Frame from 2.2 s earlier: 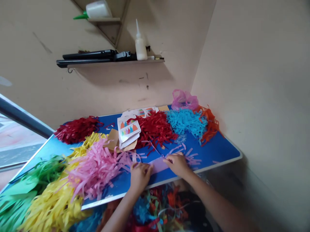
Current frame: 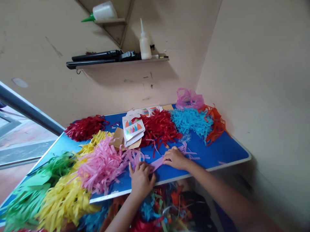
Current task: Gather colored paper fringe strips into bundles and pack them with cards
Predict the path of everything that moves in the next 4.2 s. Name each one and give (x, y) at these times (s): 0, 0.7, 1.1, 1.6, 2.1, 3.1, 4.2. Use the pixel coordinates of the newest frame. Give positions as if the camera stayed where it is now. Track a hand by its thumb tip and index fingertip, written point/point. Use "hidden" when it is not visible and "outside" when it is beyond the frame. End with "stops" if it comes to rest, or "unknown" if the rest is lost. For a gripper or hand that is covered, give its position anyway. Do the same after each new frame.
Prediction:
pink fringed tissue paper strip: (157, 163) (157, 162) (158, 162) (159, 162) (158, 162) (160, 165) (165, 204)
left hand: (152, 170)/(154, 169) (151, 163)/(150, 163) (155, 165)/(156, 164) (151, 164)/(151, 166) (153, 164)/(157, 164) (153, 165)/(153, 167) (164, 201)/(172, 196)
right hand: (163, 162)/(163, 163) (162, 158)/(162, 157) (160, 162)/(161, 162) (166, 159)/(167, 160) (163, 161)/(163, 161) (166, 161)/(168, 162) (165, 206)/(168, 202)

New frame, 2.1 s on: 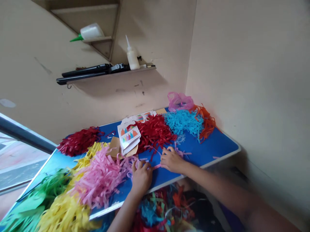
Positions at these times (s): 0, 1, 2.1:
pink fringed tissue paper strip: (157, 166) (159, 169) (164, 204)
left hand: (151, 168)/(155, 169) (152, 170)/(152, 172) (162, 201)/(169, 195)
right hand: (161, 164)/(162, 164) (165, 164)/(166, 165) (164, 206)/(167, 203)

